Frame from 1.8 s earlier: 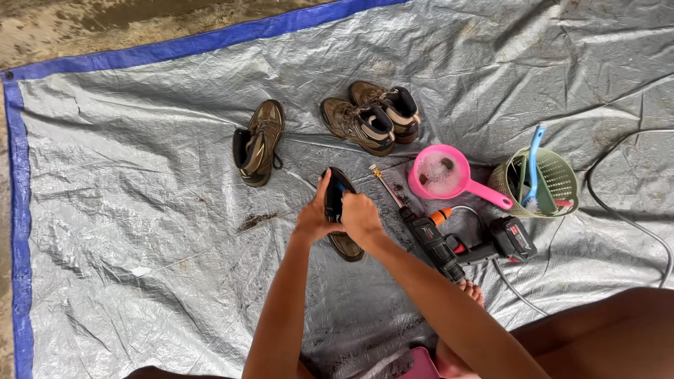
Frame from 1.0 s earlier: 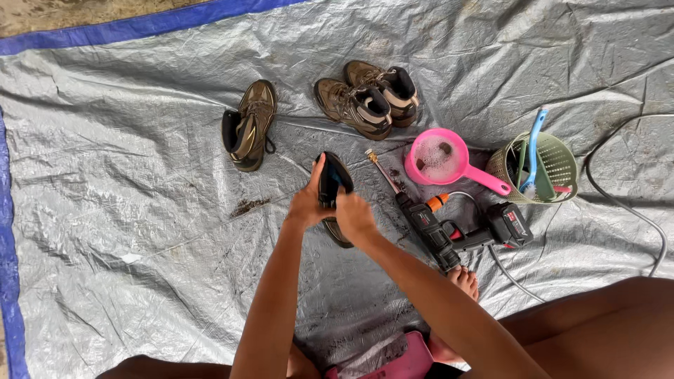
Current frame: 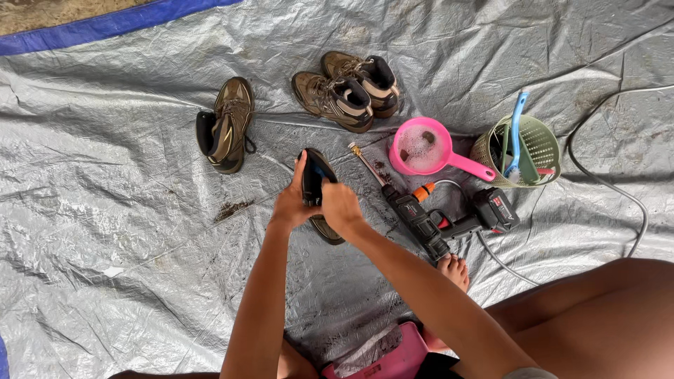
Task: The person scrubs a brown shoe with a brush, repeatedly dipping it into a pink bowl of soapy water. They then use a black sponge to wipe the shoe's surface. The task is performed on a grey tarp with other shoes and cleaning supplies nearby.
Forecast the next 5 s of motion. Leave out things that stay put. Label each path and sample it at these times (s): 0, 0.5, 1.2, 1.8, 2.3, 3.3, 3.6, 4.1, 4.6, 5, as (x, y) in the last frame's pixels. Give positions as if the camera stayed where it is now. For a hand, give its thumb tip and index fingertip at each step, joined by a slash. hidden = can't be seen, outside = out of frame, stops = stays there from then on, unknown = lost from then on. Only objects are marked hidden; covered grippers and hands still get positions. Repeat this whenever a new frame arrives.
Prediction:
right hand: (317, 200)/(329, 192) (318, 214)/(327, 207) (317, 212)/(331, 202) (316, 208)/(328, 188) (320, 206)/(330, 191) (316, 213)/(326, 209) (317, 218)/(329, 205) (325, 207)/(337, 188) (321, 211)/(330, 196) (331, 206)/(340, 192)

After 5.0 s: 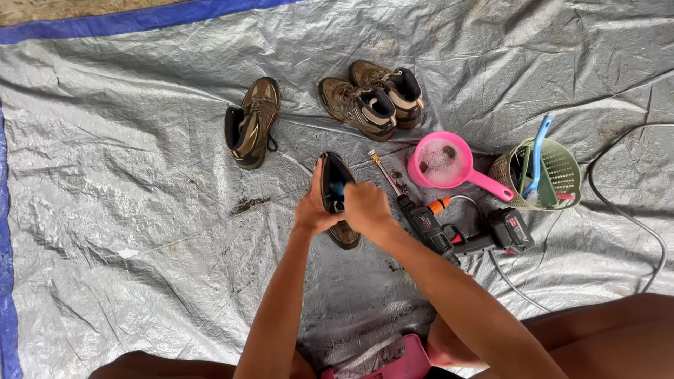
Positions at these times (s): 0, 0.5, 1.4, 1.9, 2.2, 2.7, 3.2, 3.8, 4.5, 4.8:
brown hiking boot with yellow stripes: (338, 199) (334, 193) (330, 178) (330, 181) (335, 180) (328, 181) (327, 183) (332, 180) (333, 180) (329, 190)
blue scrub brush: (339, 189) (339, 183) (373, 181) (412, 161) (463, 161) (438, 173) (436, 171) (403, 179) (368, 187) (366, 194)
left hand: (347, 213)/(319, 161) (343, 201)/(319, 173) (328, 208)/(335, 178) (334, 210)/(333, 173) (348, 202)/(338, 164) (357, 192)/(330, 162) (351, 198)/(334, 163) (352, 199)/(331, 160) (309, 207)/(324, 167) (301, 213)/(320, 177)
right hand: (346, 212)/(356, 199) (353, 188)/(354, 188) (386, 179)/(381, 176) (432, 158)/(425, 156) (486, 156)/(476, 157) (445, 183)/(449, 180) (447, 177)/(449, 173) (425, 178)/(417, 173) (368, 192)/(364, 191) (373, 197)/(368, 195)

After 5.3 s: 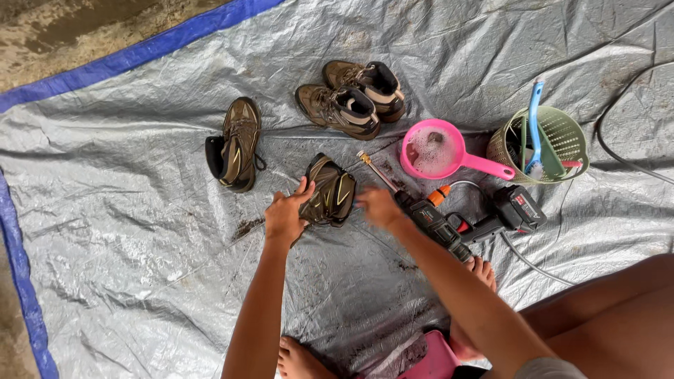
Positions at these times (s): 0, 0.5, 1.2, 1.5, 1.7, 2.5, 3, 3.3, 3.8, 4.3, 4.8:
blue scrub brush: (358, 203) (360, 194) (354, 206) (364, 200) (362, 202) (367, 187) (363, 188) (365, 189) (365, 195) (366, 192) (360, 204)
right hand: (360, 206)/(352, 202) (365, 196)/(358, 194) (351, 210)/(350, 208) (369, 206)/(356, 199) (366, 209)/(356, 205) (378, 190)/(367, 184) (372, 193)/(365, 191) (375, 193)/(364, 190) (371, 199)/(358, 193) (375, 195)/(367, 192) (365, 207)/(356, 203)

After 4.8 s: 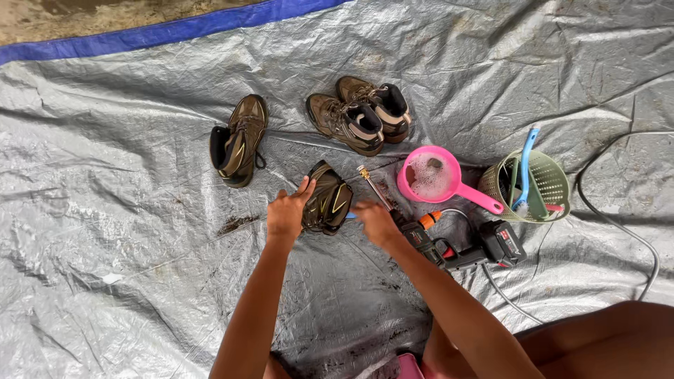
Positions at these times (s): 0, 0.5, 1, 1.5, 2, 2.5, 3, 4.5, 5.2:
blue scrub brush: (352, 216) (362, 204) (355, 206) (351, 214) (360, 206) (357, 206) (348, 225) (353, 213) (362, 205)
right hand: (357, 220)/(348, 214) (371, 205)/(362, 200) (360, 208)/(354, 207) (354, 218)/(349, 213) (365, 209)/(358, 206) (360, 208)/(351, 204) (349, 229)/(343, 227) (355, 212)/(348, 209) (367, 206)/(360, 204)

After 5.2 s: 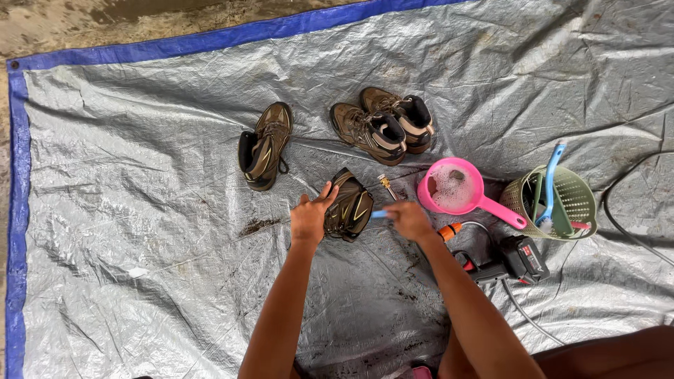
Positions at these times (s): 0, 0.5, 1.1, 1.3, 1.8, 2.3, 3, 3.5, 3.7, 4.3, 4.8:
blue scrub brush: (379, 214) (374, 217) (383, 211) (377, 216) (378, 213) (371, 221) (379, 211) (370, 224) (379, 214) (380, 210) (370, 221)
right hand: (385, 215)/(378, 212) (373, 222)/(368, 216) (391, 212)/(384, 207) (382, 217)/(376, 213) (387, 213)/(382, 209) (375, 225)/(370, 219) (385, 211)/(381, 209) (368, 225)/(367, 222) (385, 212)/(383, 211) (390, 208)/(385, 210) (368, 224)/(365, 220)

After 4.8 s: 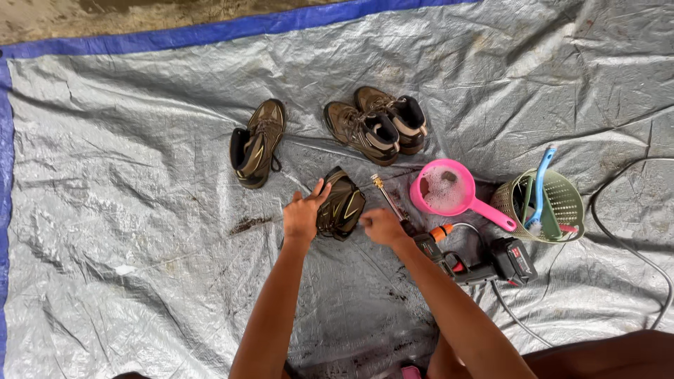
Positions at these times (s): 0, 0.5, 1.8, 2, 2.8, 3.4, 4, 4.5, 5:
blue scrub brush: (362, 220) (376, 211) (374, 216) (364, 233) (369, 217) (368, 224) (370, 216) (360, 236) (369, 220)
right hand: (361, 223)/(358, 219) (385, 214)/(378, 213) (384, 218)/(381, 213) (366, 235)/(363, 227) (371, 231)/(368, 215) (379, 237)/(364, 221) (388, 236)/(377, 216) (369, 258)/(361, 236) (386, 247)/(375, 223)

